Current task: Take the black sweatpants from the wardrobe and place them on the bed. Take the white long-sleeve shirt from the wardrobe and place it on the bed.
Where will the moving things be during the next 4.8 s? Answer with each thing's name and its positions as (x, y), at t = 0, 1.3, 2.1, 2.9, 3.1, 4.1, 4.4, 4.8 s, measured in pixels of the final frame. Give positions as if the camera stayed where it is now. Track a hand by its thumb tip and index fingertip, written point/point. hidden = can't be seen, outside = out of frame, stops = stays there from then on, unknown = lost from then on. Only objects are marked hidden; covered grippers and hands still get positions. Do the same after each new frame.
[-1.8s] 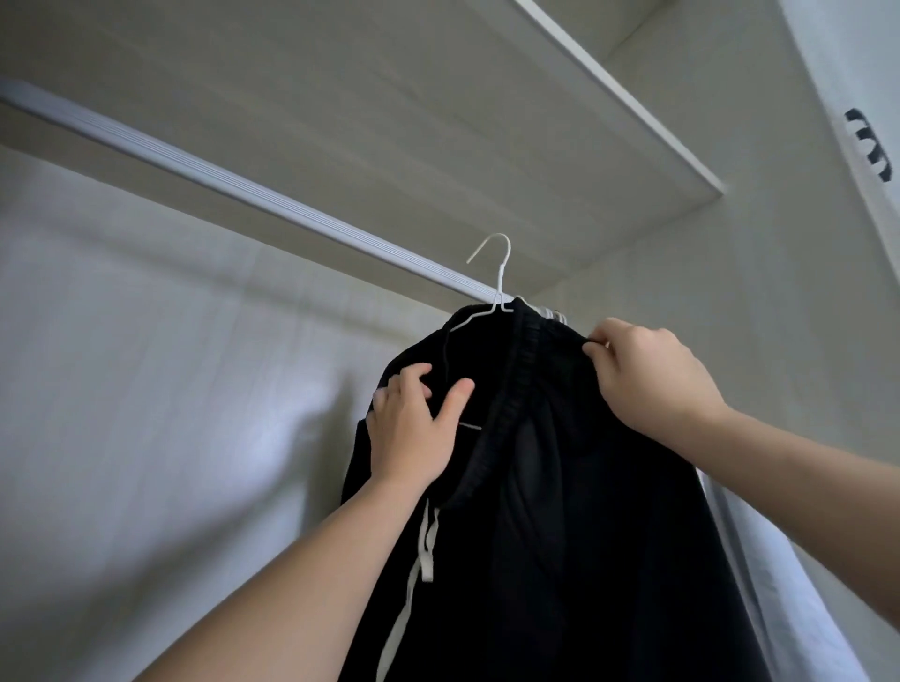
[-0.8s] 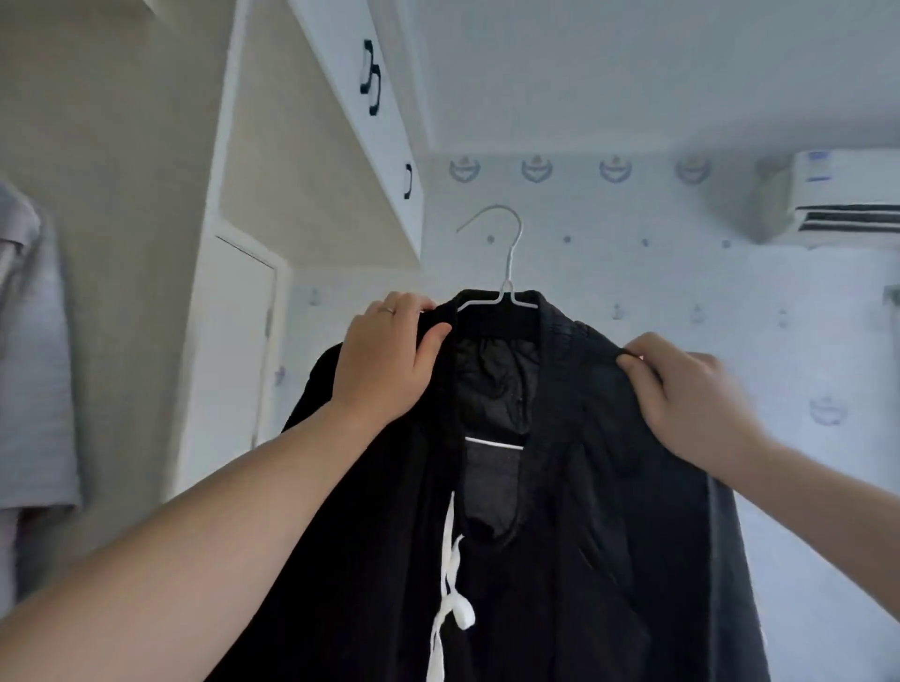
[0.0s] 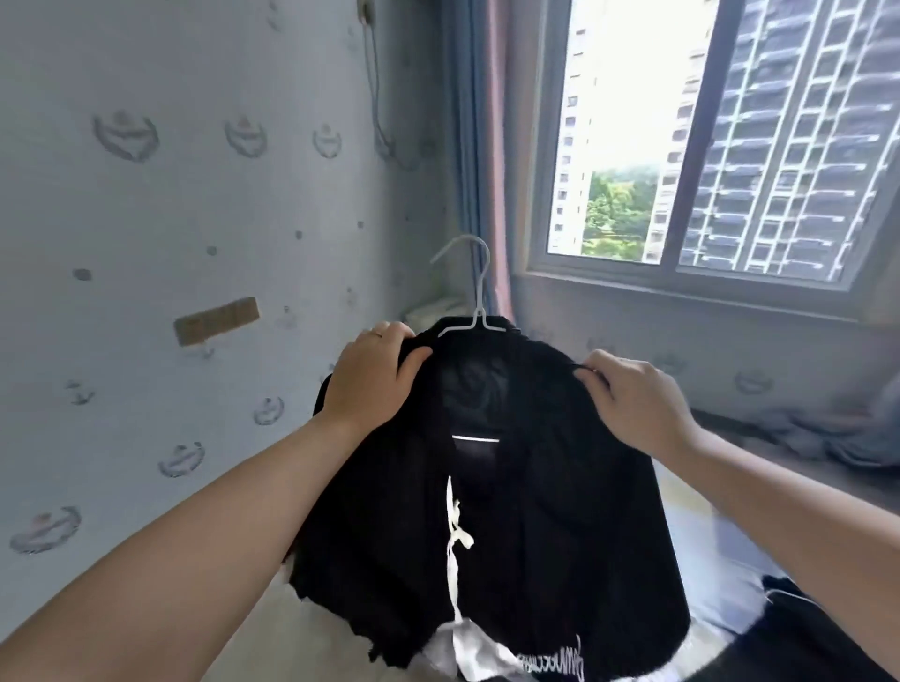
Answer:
black sweatpants with white drawstring on hanger: (492, 506) (578, 566) (570, 600) (560, 571) (560, 571) (560, 571) (560, 571) hidden
left hand: (423, 347)/(407, 340) (550, 504)/(540, 502) (561, 518)/(554, 517) (554, 491)/(545, 476) (550, 476)/(539, 459) (480, 542)/(436, 523) (413, 681)/outside unknown
right hand: (582, 370)/(586, 378) (645, 543)/(646, 554) (630, 552)/(633, 557) (588, 506)/(601, 497) (580, 486)/(593, 474) (505, 532)/(488, 500) (446, 648)/(398, 617) outside

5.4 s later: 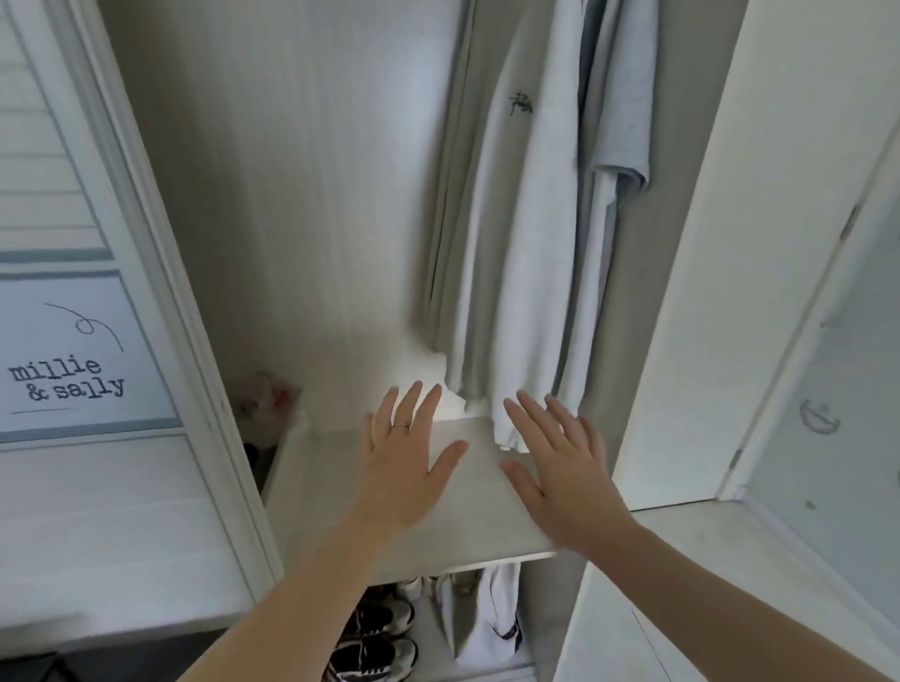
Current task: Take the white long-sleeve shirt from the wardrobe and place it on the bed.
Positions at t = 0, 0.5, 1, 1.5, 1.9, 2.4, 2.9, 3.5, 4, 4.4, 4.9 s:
white long-sleeve shirt on hanger: (513, 211) (513, 211) (513, 211) (513, 211) (528, 94) (522, 99) (510, 82) (624, 149) outside outside hidden
left hand: (459, 439)/(434, 384) (434, 165)/(407, 122) (473, 31)/outside outside outside outside outside outside outside outside unknown
right hand: (506, 454)/(509, 405) (490, 127)/(487, 74) outside outside outside outside outside outside unknown

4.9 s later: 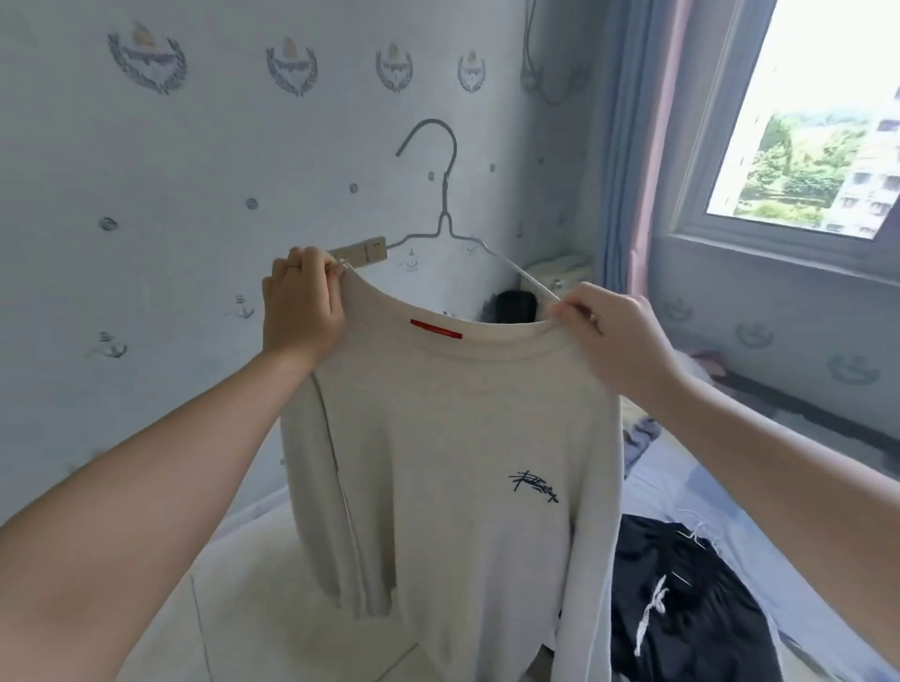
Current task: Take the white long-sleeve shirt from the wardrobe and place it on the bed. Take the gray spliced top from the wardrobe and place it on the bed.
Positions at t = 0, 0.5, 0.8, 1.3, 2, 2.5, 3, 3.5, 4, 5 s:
white long-sleeve shirt on hanger: (457, 499) (475, 427) (505, 417) (532, 422) (518, 462) (525, 476) (529, 450) (529, 450) (529, 450) hidden
left hand: (327, 268)/(323, 278) (427, 294)/(422, 299) (470, 296)/(467, 300) (512, 316)/(509, 318) (529, 376)/(527, 378) (532, 400)/(530, 395) (544, 402)/(547, 391) (576, 420)/(591, 408) (625, 561)/(673, 553) unknown
right hand: (554, 304)/(566, 322) (548, 350)/(557, 363) (580, 349)/(586, 359) (613, 369)/(613, 368) (602, 421)/(599, 424) (578, 425)/(591, 427) (561, 412)/(584, 408) (587, 425)/(621, 430) (620, 594)/(677, 634) unknown

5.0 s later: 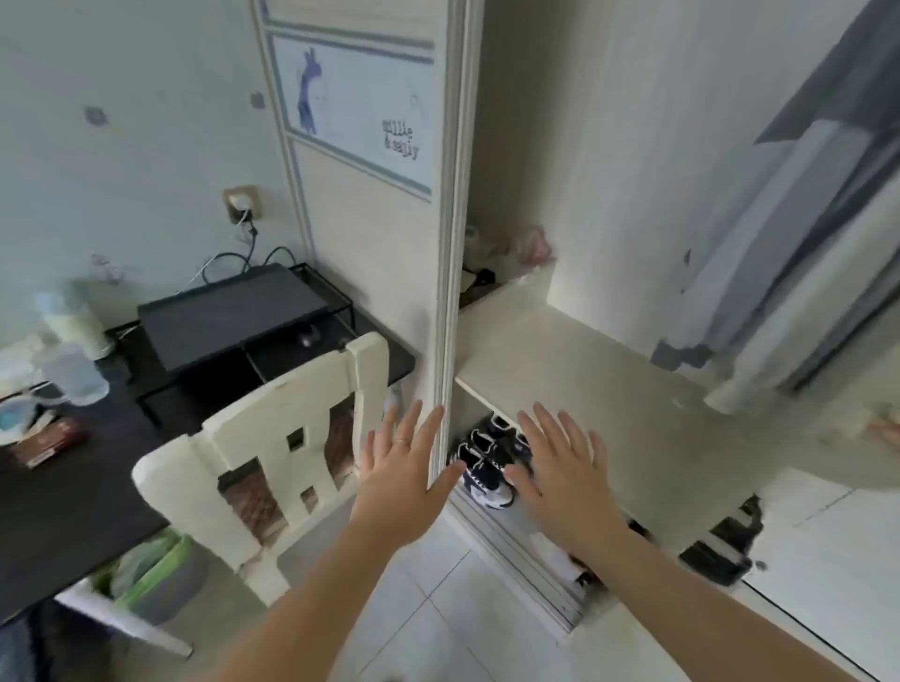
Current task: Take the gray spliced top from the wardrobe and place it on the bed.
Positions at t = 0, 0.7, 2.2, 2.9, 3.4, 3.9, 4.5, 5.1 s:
gray spliced top with dark collar on hanger: (780, 197) (780, 197) outside outside outside outside hidden hidden
left hand: (460, 454)/(437, 400) (656, 25)/outside outside outside outside outside unknown
right hand: (513, 460)/(522, 417) (707, 7)/outside outside outside outside unknown

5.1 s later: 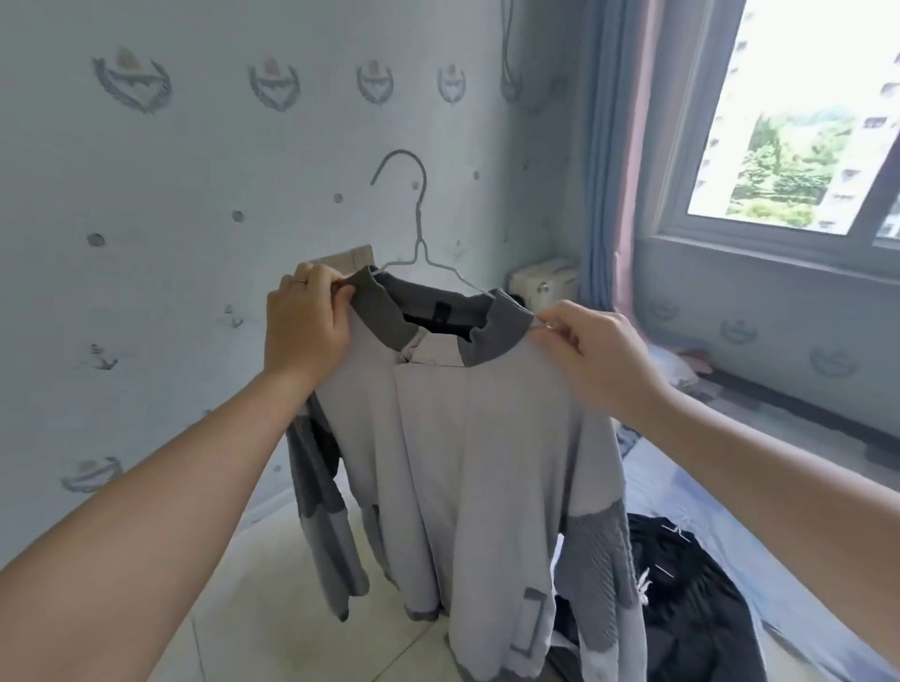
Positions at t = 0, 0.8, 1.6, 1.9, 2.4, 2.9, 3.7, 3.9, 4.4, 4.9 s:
gray spliced top with dark collar on hanger: (464, 485) (477, 414) (525, 427) (520, 438) (520, 474) (521, 474) (521, 474) (521, 474) (521, 474) hidden
left hand: (339, 287)/(335, 290) (448, 322)/(443, 323) (511, 354)/(507, 355) (518, 369)/(515, 370) (526, 401)/(523, 402) (528, 417)/(527, 406) (561, 399)/(574, 391) (580, 423)/(602, 414) (609, 603)/(666, 598) outside
right hand: (540, 327)/(535, 325) (553, 374)/(550, 372) (594, 397)/(592, 401) (592, 406)/(589, 411) (582, 435)/(581, 440) (562, 438)/(579, 435) (575, 419)/(607, 421) (589, 445)/(625, 455) (596, 668)/outside outside

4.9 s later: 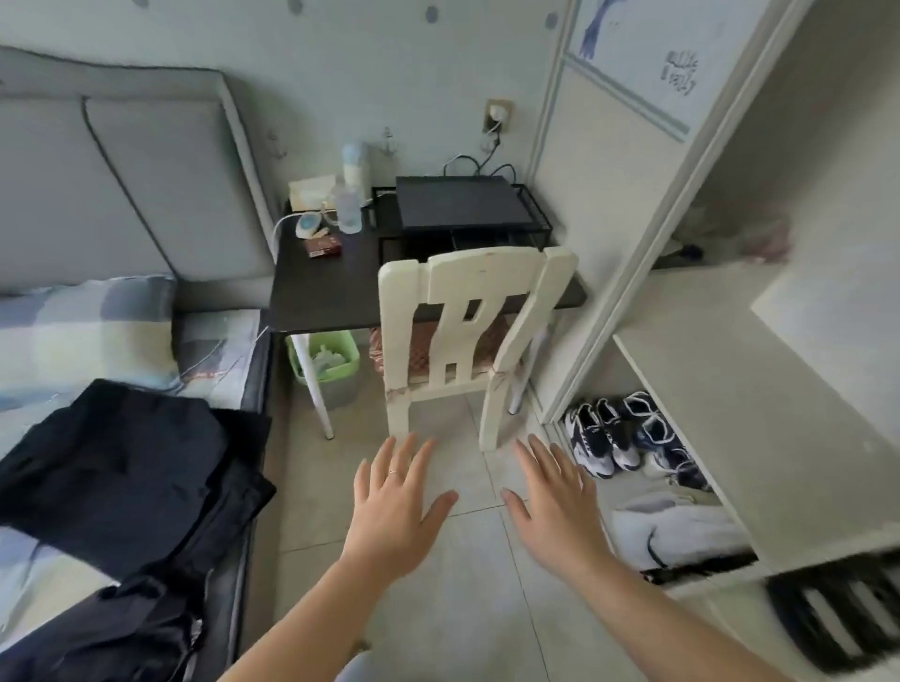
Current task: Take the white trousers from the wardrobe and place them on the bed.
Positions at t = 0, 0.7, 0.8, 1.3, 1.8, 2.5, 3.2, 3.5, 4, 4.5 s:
left hand: (452, 487)/(431, 432) (747, 204)/(766, 176) (804, 156)/(835, 121) outside outside unknown
right hand: (507, 486)/(519, 438) (789, 244)/(834, 221) (860, 195)/outside outside unknown

